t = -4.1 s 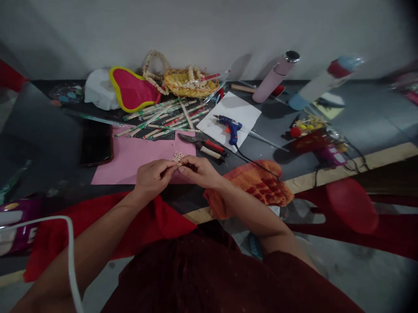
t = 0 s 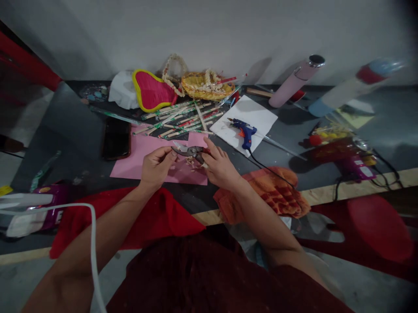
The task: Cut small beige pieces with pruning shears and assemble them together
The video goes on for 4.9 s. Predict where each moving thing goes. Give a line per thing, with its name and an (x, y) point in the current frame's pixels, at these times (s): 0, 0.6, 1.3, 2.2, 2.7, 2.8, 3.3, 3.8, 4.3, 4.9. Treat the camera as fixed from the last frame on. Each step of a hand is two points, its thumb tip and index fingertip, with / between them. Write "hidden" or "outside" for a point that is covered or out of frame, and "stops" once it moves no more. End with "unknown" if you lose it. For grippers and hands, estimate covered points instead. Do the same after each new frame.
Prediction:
red-handled pruning shears: (197, 154) (197, 155) (197, 158) (198, 156) (199, 157) (199, 157) (198, 158) (201, 156) (201, 157) (202, 160)
small beige stick piece: (174, 149) (176, 152) (176, 157) (177, 157) (177, 156) (177, 156) (175, 155) (180, 157) (180, 158) (181, 164)
left hand: (177, 152)/(178, 153) (179, 154)/(180, 159) (180, 158)/(181, 166) (180, 159)/(183, 162) (180, 158)/(182, 163) (181, 160)/(183, 165) (182, 159)/(182, 165) (183, 162)/(185, 165) (182, 161)/(184, 165) (183, 168)/(183, 175)
right hand: (207, 166)/(200, 157) (202, 167)/(200, 147) stops

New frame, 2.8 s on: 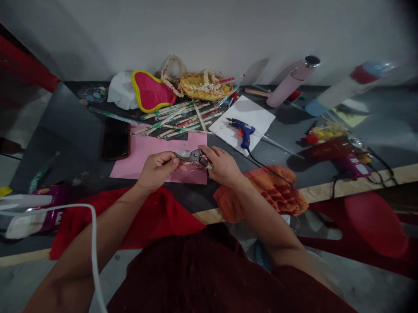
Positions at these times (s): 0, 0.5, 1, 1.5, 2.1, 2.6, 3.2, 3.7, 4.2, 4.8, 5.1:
red-handled pruning shears: (199, 156) (198, 158) (200, 156) (201, 156) (202, 159) (204, 159) (216, 139) (216, 147) stops
small beige stick piece: (177, 156) (175, 154) (179, 157) (180, 157) (181, 164) (180, 163) (187, 160) (191, 161) (192, 164) stops
left hand: (181, 159)/(183, 164) (182, 158)/(182, 164) (183, 161)/(185, 165) (182, 161)/(184, 165) (184, 167)/(183, 175) (176, 169)/(175, 175) (187, 164)/(189, 159) (189, 164)/(190, 160) (188, 166)/(192, 163) (188, 166)/(191, 163) (191, 167)/(192, 166)
right hand: (207, 164)/(199, 148) (206, 163)/(199, 151) (208, 165)/(200, 146) (205, 164)/(200, 150) (207, 165)/(199, 149) (212, 163)/(202, 145) (211, 154)/(220, 138) (199, 162)/(195, 159) (197, 166)/(195, 168) (196, 163)/(196, 172) (195, 167)/(196, 173)

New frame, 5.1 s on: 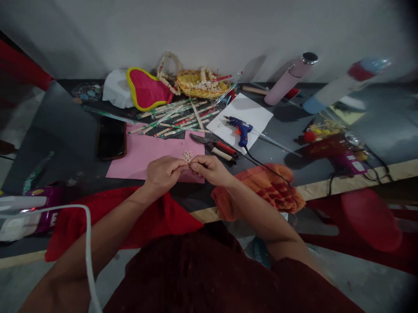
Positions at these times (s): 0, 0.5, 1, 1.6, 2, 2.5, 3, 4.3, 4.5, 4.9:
red-handled pruning shears: (212, 145) (212, 145) (212, 144) (231, 122) (213, 137) (191, 150) (190, 151) (191, 154) (191, 154) (198, 153)
small beige stick piece: (189, 164) (190, 166) (183, 158) (181, 154) (175, 149) (169, 148) (169, 150) (169, 153) (169, 153) (166, 151)
left hand: (188, 166)/(188, 165) (187, 167)/(190, 166) (181, 161)/(183, 157) (180, 156)/(181, 155) (175, 151)/(176, 149) (174, 151)/(174, 151) (175, 153)/(175, 156) (175, 154)/(174, 163) (176, 155)/(175, 163) (170, 151)/(169, 156)
right hand: (191, 166)/(192, 172) (193, 165)/(192, 171) (216, 147)/(218, 144) (221, 140)/(224, 139) (210, 153)/(207, 140) (203, 163)/(196, 153) (200, 163)/(194, 153) (201, 163)/(194, 145) (200, 163)/(194, 145) (206, 159)/(200, 139)

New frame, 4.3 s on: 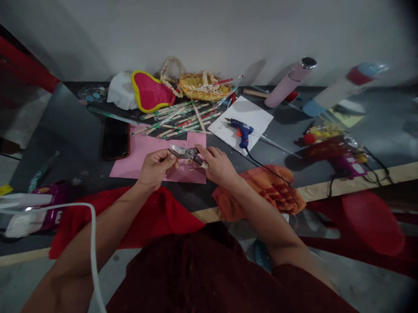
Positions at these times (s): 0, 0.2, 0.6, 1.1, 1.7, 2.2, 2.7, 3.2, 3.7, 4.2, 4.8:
red-handled pruning shears: (193, 155) (194, 155) (200, 153) (209, 145) stops
small beige stick piece: (172, 153) (172, 153) (170, 151) (185, 159) (191, 165) (185, 158) (185, 158) (187, 160) stops
left hand: (178, 154)/(177, 163) (179, 156)/(178, 163) (173, 151)/(172, 156) (185, 162)/(186, 160) (187, 168)/(191, 168) (182, 160)/(185, 157) (184, 161)/(185, 159) (184, 163)/(186, 161) stops
right hand: (203, 164)/(196, 146) (201, 164)/(196, 146) (208, 160)/(202, 141) (208, 154)/(213, 141) (193, 167)/(198, 176) (199, 160)/(197, 161) (203, 157)/(195, 153) (212, 152)/(204, 148) (209, 156)/(202, 150) (206, 156)/(204, 155) (202, 155)/(201, 156)

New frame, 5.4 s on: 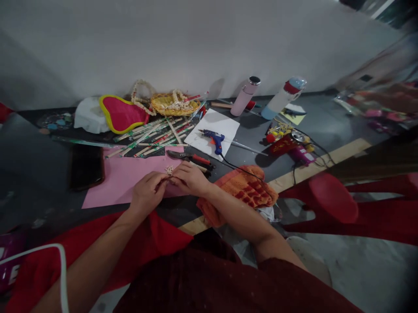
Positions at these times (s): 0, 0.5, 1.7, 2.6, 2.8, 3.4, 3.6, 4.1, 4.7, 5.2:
right hand: (171, 180)/(171, 180) (173, 177)/(172, 177) (173, 181)/(171, 181) (173, 180)/(171, 181) (173, 181)/(172, 181) (237, 144)/(245, 158) (270, 149)/(272, 157) (198, 152)/(195, 145) (177, 175)/(175, 169) (175, 177)/(173, 178)

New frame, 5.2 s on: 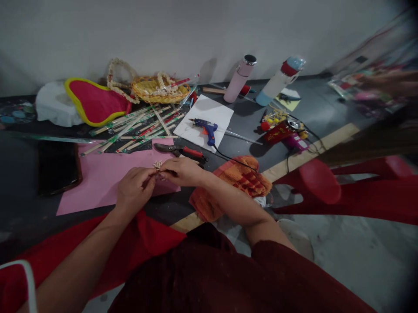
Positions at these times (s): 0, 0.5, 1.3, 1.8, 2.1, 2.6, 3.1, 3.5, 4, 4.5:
right hand: (162, 174)/(161, 175) (164, 172)/(159, 173) (182, 144)/(172, 134) (251, 138)/(258, 126) (211, 138)/(208, 126) (197, 138)/(191, 135) (168, 164)/(166, 161) (164, 170)/(163, 171) (168, 169)/(165, 171) (186, 148)/(189, 149)

